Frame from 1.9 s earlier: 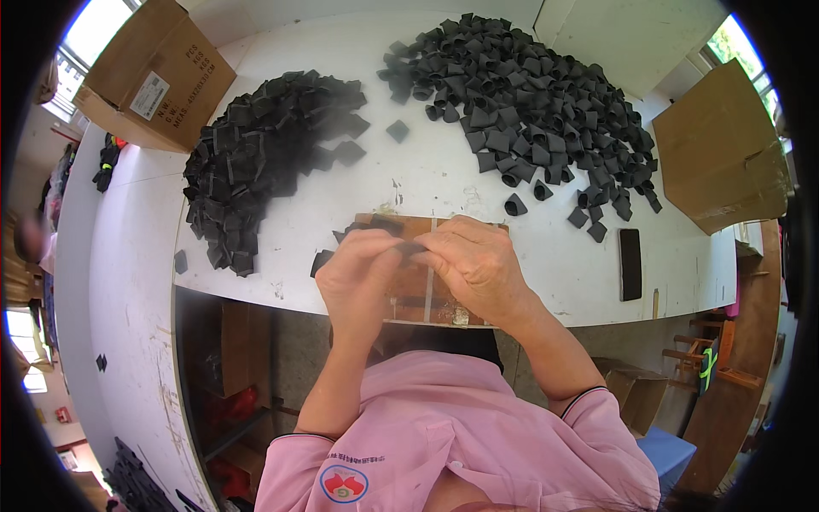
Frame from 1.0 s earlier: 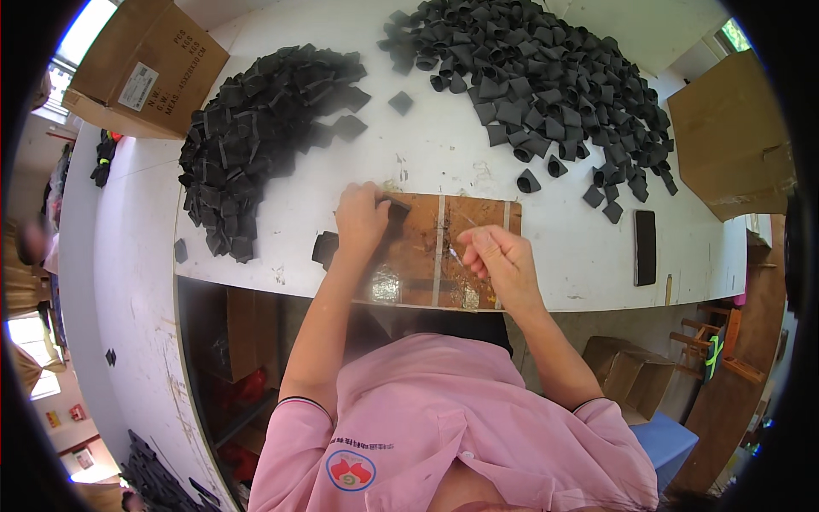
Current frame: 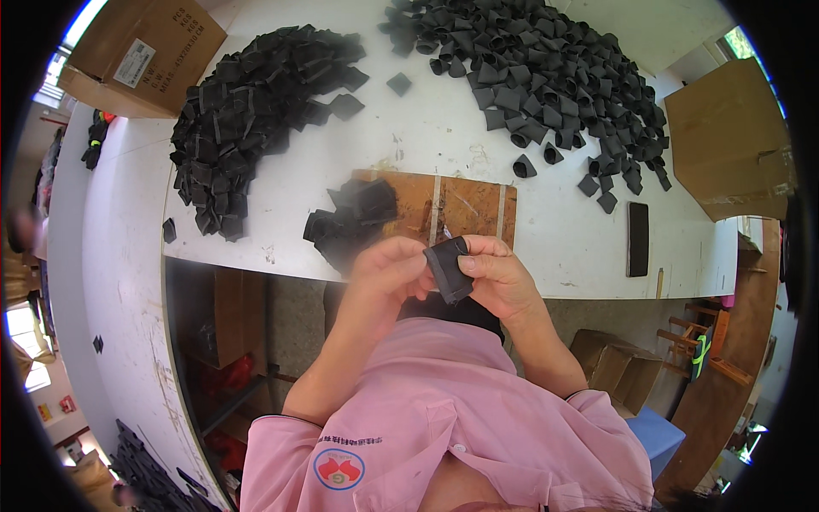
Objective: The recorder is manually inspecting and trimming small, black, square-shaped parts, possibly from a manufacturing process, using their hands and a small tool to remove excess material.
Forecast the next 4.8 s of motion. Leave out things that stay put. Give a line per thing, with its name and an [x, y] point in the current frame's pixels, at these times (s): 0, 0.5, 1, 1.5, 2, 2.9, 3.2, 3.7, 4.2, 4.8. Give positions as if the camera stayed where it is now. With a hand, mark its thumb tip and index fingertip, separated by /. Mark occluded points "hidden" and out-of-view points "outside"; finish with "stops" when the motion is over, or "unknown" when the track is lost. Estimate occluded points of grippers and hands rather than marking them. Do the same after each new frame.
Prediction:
black square fabric sleeve: [449, 269] [435, 248] [431, 236] [444, 240] [438, 238] [423, 216] [440, 207] [414, 219] [406, 207] hidden
left hand: [415, 254]/[426, 255] [435, 257]/[431, 258] [428, 248]/[426, 243] [438, 249]/[434, 248] [434, 251]/[429, 233] [405, 209]/[403, 186] [418, 221]/[426, 195] [384, 224]/[386, 219] [409, 211]/[404, 195] [367, 196]/[364, 186]
right hand: [465, 261]/[440, 254] [441, 265]/[448, 251] [449, 243]/[450, 240] [448, 249]/[452, 244] [451, 238]/[446, 232] [433, 199]/[434, 216] [441, 224]/[455, 195] [435, 227]/[449, 225] [429, 217]/[444, 209] [471, 202]/[461, 208]

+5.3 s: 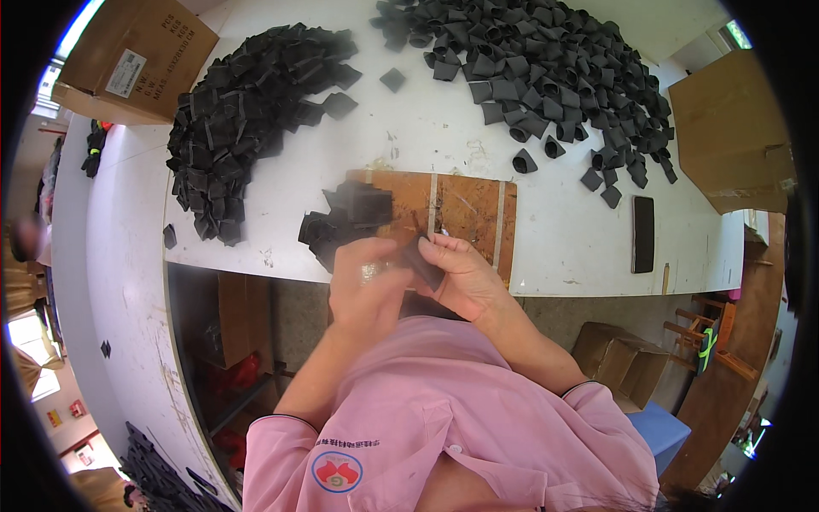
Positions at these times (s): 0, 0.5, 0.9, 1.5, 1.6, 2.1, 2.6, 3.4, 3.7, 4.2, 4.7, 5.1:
black square fabric sleeve: [425, 262] [438, 258] [433, 255] [425, 242] [430, 242] [422, 245] [421, 227] [397, 220] hidden hidden hidden hidden
black square fabric sleeve: hidden hidden hidden hidden hidden hidden hidden hidden [380, 197] [394, 226] [454, 287] [453, 288]
left hand: [406, 282]/[409, 271] [418, 264]/[415, 263] [417, 259]/[414, 262] [409, 247]/[406, 242] [414, 251]/[406, 235] [390, 238]/[389, 212] [409, 225]/[382, 167] [371, 221]/[376, 214] [378, 198]/[373, 180] [381, 232]/[374, 224] [427, 272]/[436, 263] [436, 270]/[435, 269]
right hand: [424, 239]/[413, 242] [437, 241]/[429, 248] [436, 243]/[438, 239] [437, 252]/[438, 244] [448, 240]/[446, 232] [437, 225]/[437, 249] [433, 198]/[445, 175] [421, 226]/[427, 216] [480, 167]/[465, 173] [420, 270]/[425, 257] [454, 257]/[450, 262] [448, 268]/[450, 270]

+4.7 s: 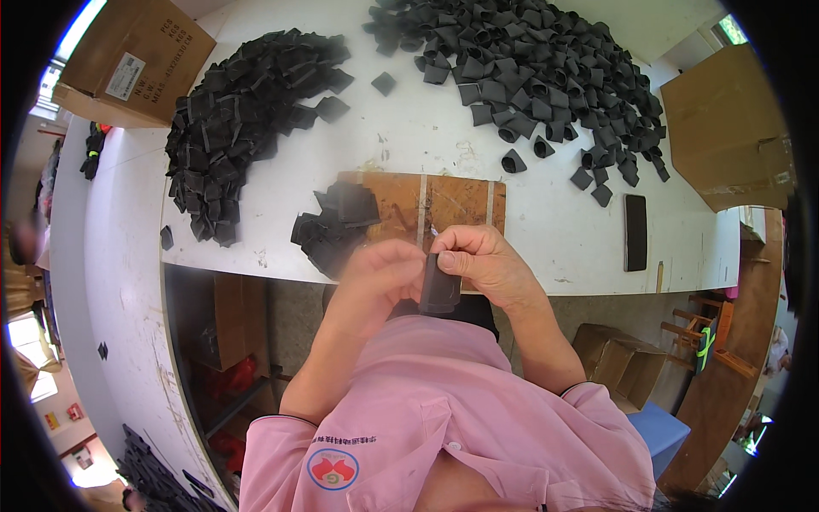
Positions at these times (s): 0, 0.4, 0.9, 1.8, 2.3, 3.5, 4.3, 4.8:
black square fabric sleeve: [440, 283] [440, 284] [419, 252] [389, 219] [410, 221] hidden hidden hidden
black square fabric sleeve: hidden hidden hidden hidden hidden [363, 202] [421, 243] [418, 271]
left hand: [413, 268]/[422, 259] [423, 267]/[422, 266] [414, 259]/[409, 249] [356, 223]/[364, 197] [392, 219]/[388, 203] [359, 203]/[351, 200] [390, 259]/[390, 249] [405, 277]/[404, 268]
right hand: [440, 253]/[436, 259] [435, 265]/[437, 267] [421, 261]/[428, 247] [397, 188]/[406, 217] [392, 247]/[414, 202] [429, 249]/[424, 260] [442, 251]/[438, 240] [437, 264]/[426, 256]

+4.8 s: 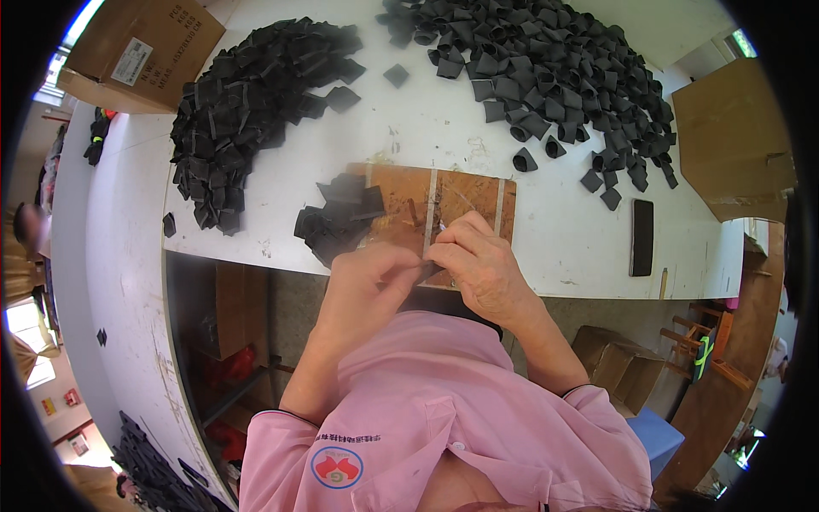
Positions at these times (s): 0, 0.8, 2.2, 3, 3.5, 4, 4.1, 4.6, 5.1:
black square fabric sleeve: [427, 269] [413, 243] [413, 206] [417, 211] hidden hidden hidden hidden hidden
black square fabric sleeve: hidden hidden hidden hidden [370, 197] [396, 216] [408, 233] [422, 237] [420, 245]
left hand: [413, 274]/[413, 265] [402, 257]/[398, 239] [405, 209]/[405, 195] [395, 213]/[398, 187] [376, 220]/[378, 208] [385, 224]/[384, 221] [399, 239]/[397, 235] [406, 247]/[405, 241] [407, 252]/[409, 226]
right hand: [447, 262]/[435, 254] [424, 240]/[422, 242] [415, 220]/[430, 206] [429, 227]/[431, 214] [469, 197]/[452, 212] [419, 253]/[422, 248] [412, 252]/[417, 244] [428, 247]/[432, 234] [436, 236]/[434, 234]

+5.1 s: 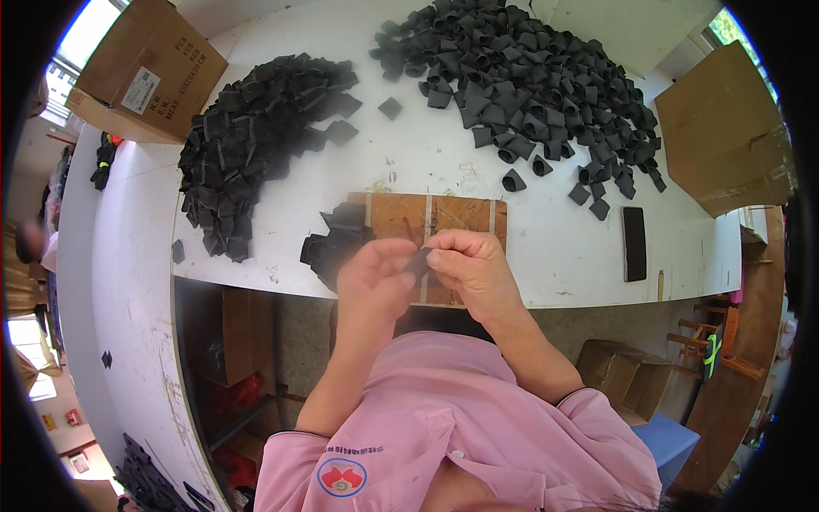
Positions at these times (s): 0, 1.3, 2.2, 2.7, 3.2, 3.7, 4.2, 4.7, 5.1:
black square fabric sleeve: [417, 264] [380, 222] [399, 227] hidden hidden hidden hidden hidden hidden
thin brown stick tool: [411, 233] hidden hidden [371, 237] [405, 234] [409, 233] [407, 232] [326, 226] hidden
left hand: [405, 270]/[406, 246] [346, 219]/[355, 217] [393, 231]/[386, 217] [372, 249]/[371, 246] [393, 248]/[393, 248] [413, 249]/[409, 242] [398, 266]/[397, 264] [321, 227]/[320, 216] [351, 243]/[354, 236]
right hand: [431, 255]/[429, 253] [410, 241]/[417, 219] [422, 232]/[422, 224] [634, 427]/[605, 412] [679, 451]/[680, 423] [703, 461]/[704, 448] [695, 474]/[692, 456] [468, 359]/[457, 342] [428, 302]/[424, 299]

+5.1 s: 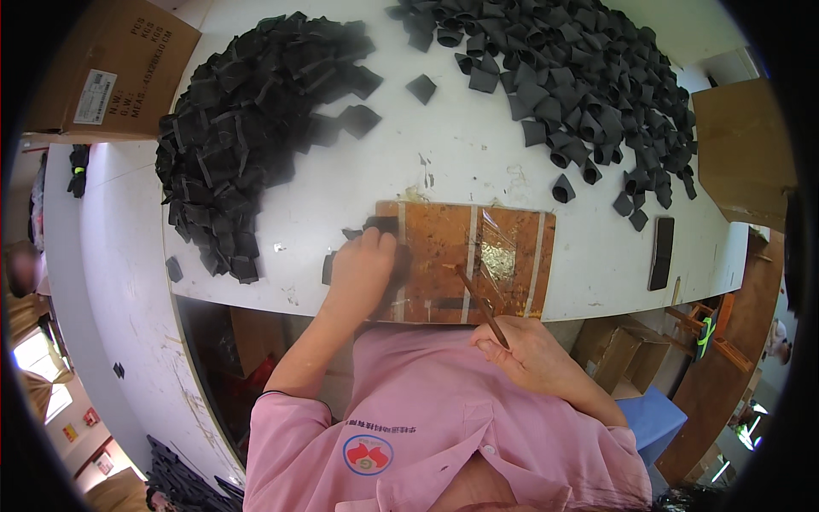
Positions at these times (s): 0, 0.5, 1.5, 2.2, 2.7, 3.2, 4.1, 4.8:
black square fabric sleeve: [381, 230] [396, 236] [488, 346] [479, 316] [470, 316] [480, 325] [471, 292] [484, 304]
small metal-tipped trimming tool: [482, 307] [485, 308] [507, 314] [500, 301] [494, 292] [500, 305] [512, 333] [517, 326]
left hand: [381, 256]/[383, 248] [382, 242]/[383, 243] [473, 341]/[470, 341] [469, 320]/[466, 313] [466, 324]/[463, 306] [444, 320]/[456, 306] [432, 281]/[449, 270] [478, 299]/[457, 255]
right hand: [484, 349]/[479, 344] [475, 339]/[472, 339] [498, 346]/[502, 340] [484, 323]/[491, 317] [488, 314]/[480, 312] [504, 310]/[490, 322] [498, 284]/[489, 294] [502, 277]/[505, 257]

